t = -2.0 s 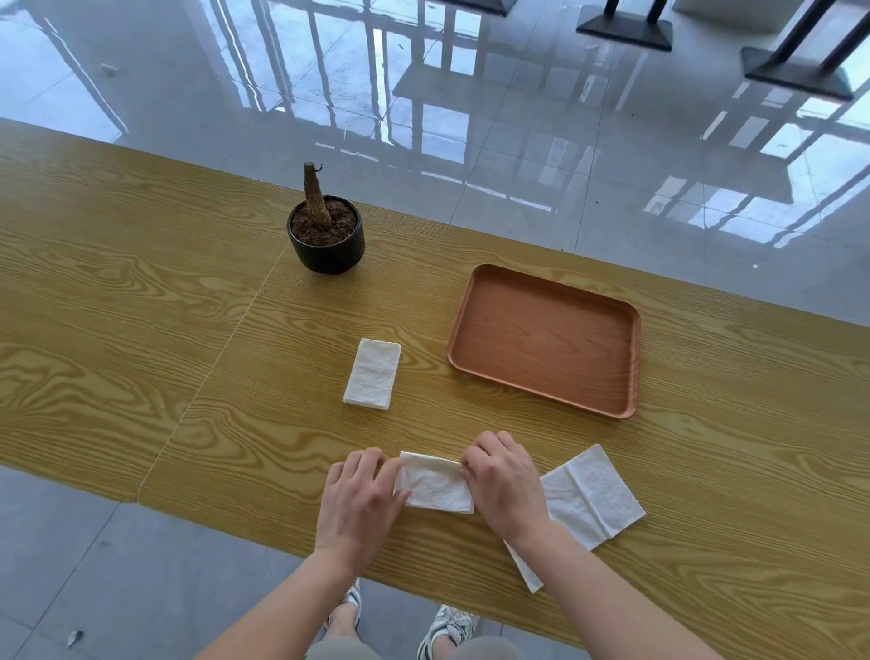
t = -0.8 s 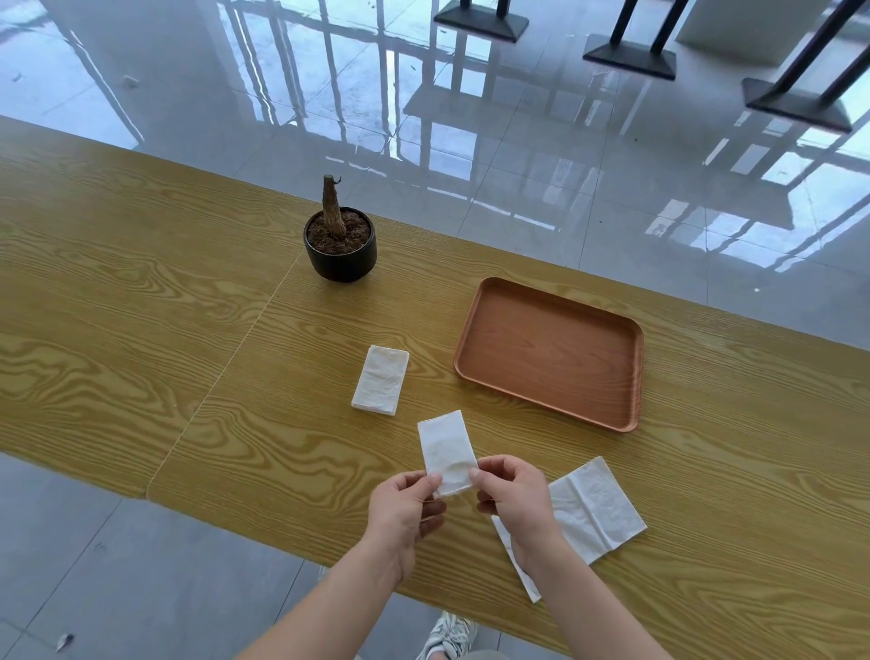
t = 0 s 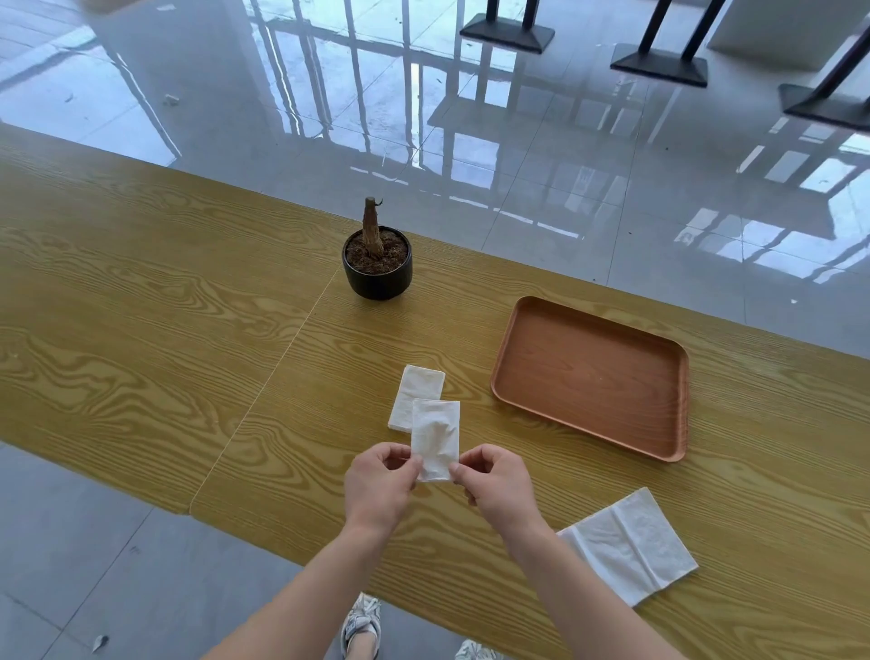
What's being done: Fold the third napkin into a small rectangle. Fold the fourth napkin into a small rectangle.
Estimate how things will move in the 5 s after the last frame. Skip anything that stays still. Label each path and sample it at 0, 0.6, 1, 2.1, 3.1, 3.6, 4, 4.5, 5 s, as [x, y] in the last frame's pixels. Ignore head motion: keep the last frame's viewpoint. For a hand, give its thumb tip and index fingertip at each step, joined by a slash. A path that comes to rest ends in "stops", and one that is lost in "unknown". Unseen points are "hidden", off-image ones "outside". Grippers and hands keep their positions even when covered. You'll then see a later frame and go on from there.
white paper napkin: [435, 440] [420, 394] stops
white paper napkin: [628, 550] [628, 550] [628, 550] [628, 550] [628, 550] [628, 550] [628, 550] [614, 565] [604, 573]
left hand: [422, 458]/[419, 460] [402, 401]/[399, 402] [402, 405]/[397, 406] [405, 430]/[398, 399] [398, 419]/[394, 396] [442, 488]/[453, 468] [560, 546]/[541, 516] [572, 551]/[563, 538] [550, 538]/[551, 520]
right hand: [449, 469]/[456, 474] [425, 419]/[431, 423] [424, 420]/[430, 424] [433, 419]/[435, 428] [441, 427]/[440, 429] [547, 487]/[545, 488] [663, 536]/[660, 527] [652, 539]/[662, 528] [653, 544]/[661, 526]

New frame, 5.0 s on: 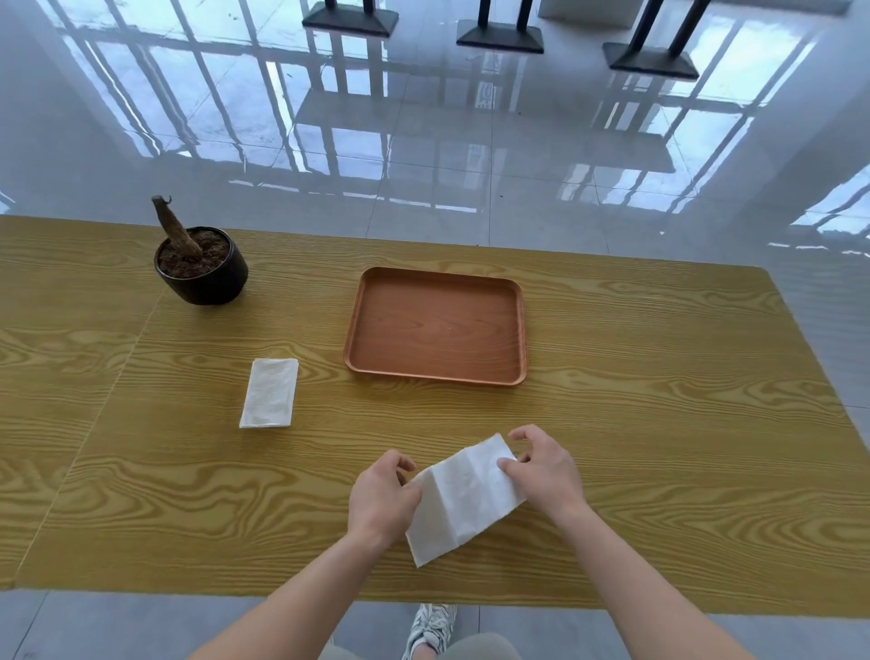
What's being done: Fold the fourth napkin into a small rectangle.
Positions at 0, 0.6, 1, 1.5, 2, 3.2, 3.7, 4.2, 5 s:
white paper napkin: [461, 498] [435, 468] [453, 446] [400, 464] [391, 471] [369, 473] [382, 466] [379, 478] [379, 478]
left hand: [414, 484]/[414, 468] [454, 556]/[421, 483] [407, 485]/[408, 495] [351, 468]/[351, 459] [346, 514]/[342, 480] [349, 511]/[347, 485] [365, 528]/[367, 491] [349, 476]/[337, 458] [356, 458]/[339, 429]
right hand: [503, 460]/[507, 442] [477, 443]/[472, 439] [483, 414]/[486, 422] [455, 440]/[457, 448] [459, 451]/[460, 448] [418, 483]/[404, 470] [430, 496]/[420, 485] [408, 427]/[411, 419] [401, 435]/[399, 430]

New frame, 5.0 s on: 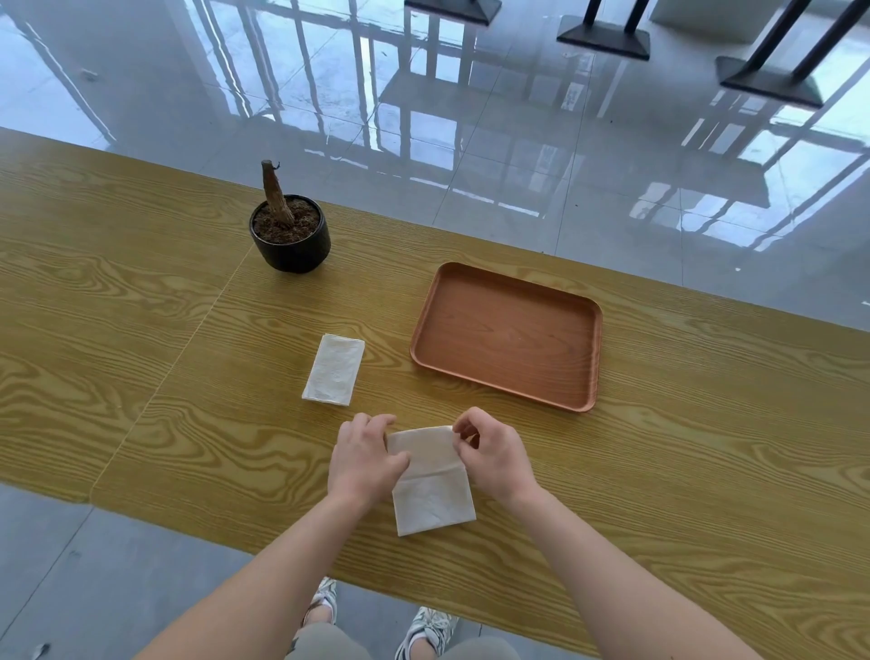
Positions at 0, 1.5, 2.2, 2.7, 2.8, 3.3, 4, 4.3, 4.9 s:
white paper napkin: [431, 479] [439, 500] [438, 501] [433, 503] [432, 504] [432, 505] [437, 502] [431, 465] [416, 452]
left hand: [409, 452]/[395, 419] [433, 561]/[421, 497] [432, 558]/[418, 492] [397, 574]/[404, 516] [395, 577]/[404, 519] [406, 561]/[409, 519] [402, 525]/[399, 490] [416, 483]/[402, 485] [408, 481]/[404, 484]
right hand: [457, 440]/[456, 434] [458, 532]/[453, 486] [461, 518]/[457, 476] [468, 507]/[463, 475] [468, 504]/[462, 476] [462, 488]/[460, 470] [467, 484]/[464, 487] [466, 472]/[467, 472] [443, 472]/[449, 478]

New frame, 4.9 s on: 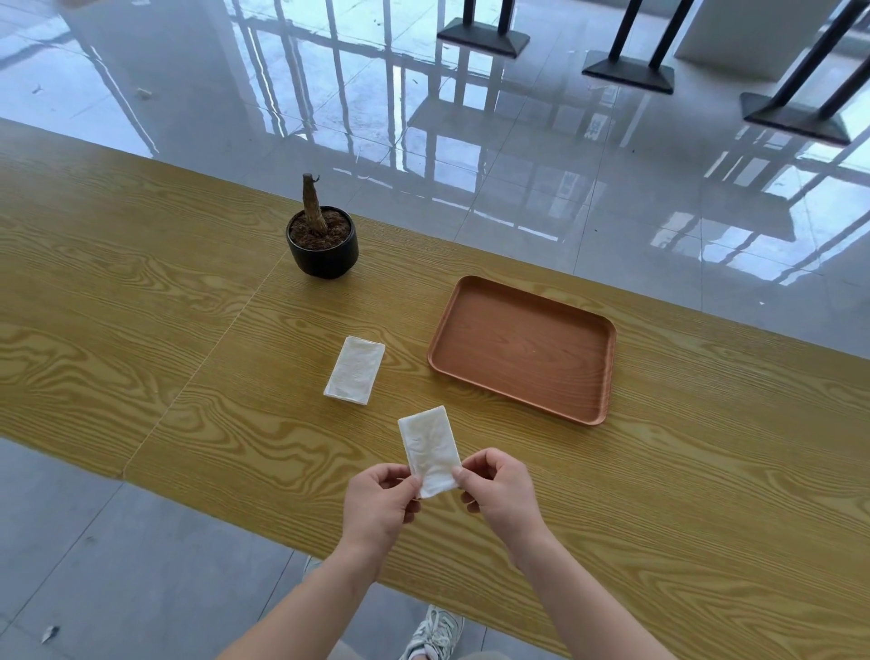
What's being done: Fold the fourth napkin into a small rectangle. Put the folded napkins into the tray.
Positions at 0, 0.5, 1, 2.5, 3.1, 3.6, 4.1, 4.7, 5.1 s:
white paper napkin: [430, 450] [396, 423] [360, 381] [354, 366] [354, 365] [352, 367] [348, 371] stops
left hand: [420, 479]/[416, 481] [381, 444]/[378, 448] [338, 388]/[335, 390] [337, 370]/[332, 369] [330, 382]/[315, 381] [351, 399]/[350, 410] [338, 392]/[338, 401] [336, 380]/[323, 382] [333, 384]/[331, 386]
right hand: [454, 472]/[460, 478] [412, 450]/[421, 456] [364, 412]/[371, 418] [362, 389]/[369, 395] [380, 362]/[386, 362] [376, 339]/[380, 336] [378, 365]/[386, 367] [376, 372]/[382, 375] [372, 381]/[378, 380]

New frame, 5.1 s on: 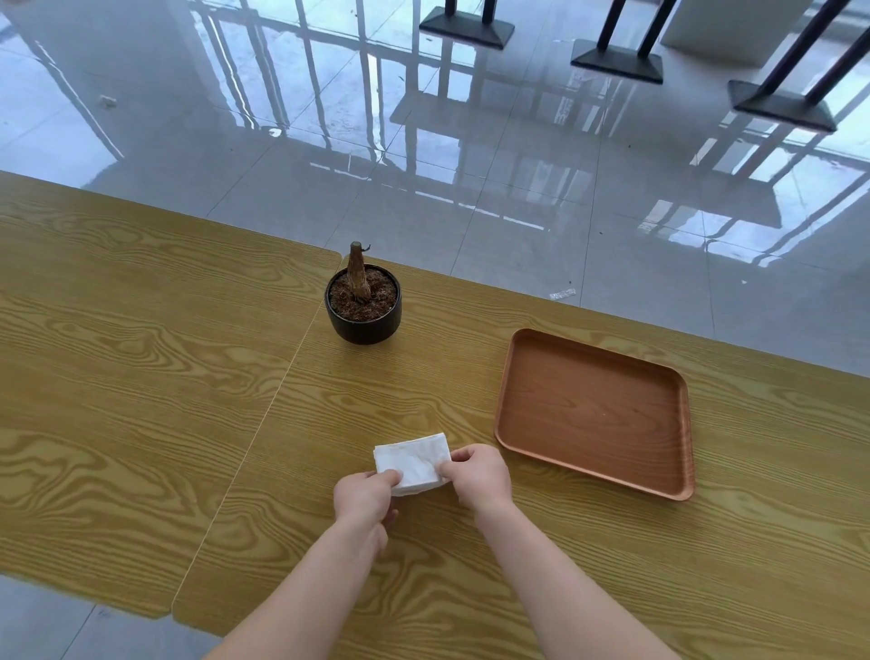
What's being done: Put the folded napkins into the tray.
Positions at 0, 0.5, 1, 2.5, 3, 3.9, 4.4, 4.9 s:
white paper napkin: [412, 464] [420, 459] [434, 464] [553, 393] [554, 394] [556, 356] stops
left hand: [396, 475]/[392, 476] [399, 470]/[386, 458] [400, 477]/[418, 454] [531, 389]/[522, 374] [522, 415]/[526, 402] [518, 376]/[523, 373] [521, 368]/[523, 369] [525, 361]/[525, 356]
right hand: [439, 469]/[444, 465] [454, 462]/[454, 467] [465, 474]/[464, 478] [575, 401]/[580, 407] [573, 418]/[577, 401] [572, 379]/[575, 372] [575, 374]/[576, 368] [578, 373]/[580, 363]

